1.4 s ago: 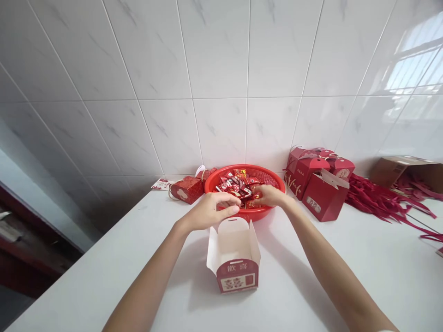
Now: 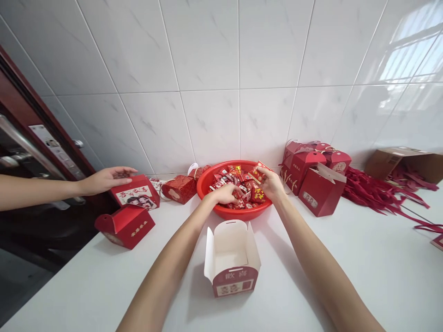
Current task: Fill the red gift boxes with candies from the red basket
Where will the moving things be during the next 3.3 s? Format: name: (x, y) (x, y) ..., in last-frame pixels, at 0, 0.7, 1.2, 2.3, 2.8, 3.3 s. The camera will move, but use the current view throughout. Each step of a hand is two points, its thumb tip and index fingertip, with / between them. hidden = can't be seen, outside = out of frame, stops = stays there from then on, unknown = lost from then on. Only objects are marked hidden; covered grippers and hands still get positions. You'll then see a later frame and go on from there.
left hand: (238, 203)/(245, 198) (239, 175)/(240, 172) (238, 185)/(243, 173) (241, 193)/(243, 185) (236, 213)/(242, 212) unknown
right hand: (255, 168)/(257, 168) (243, 175)/(245, 176) (251, 171)/(251, 170) (250, 172)/(253, 172) stops

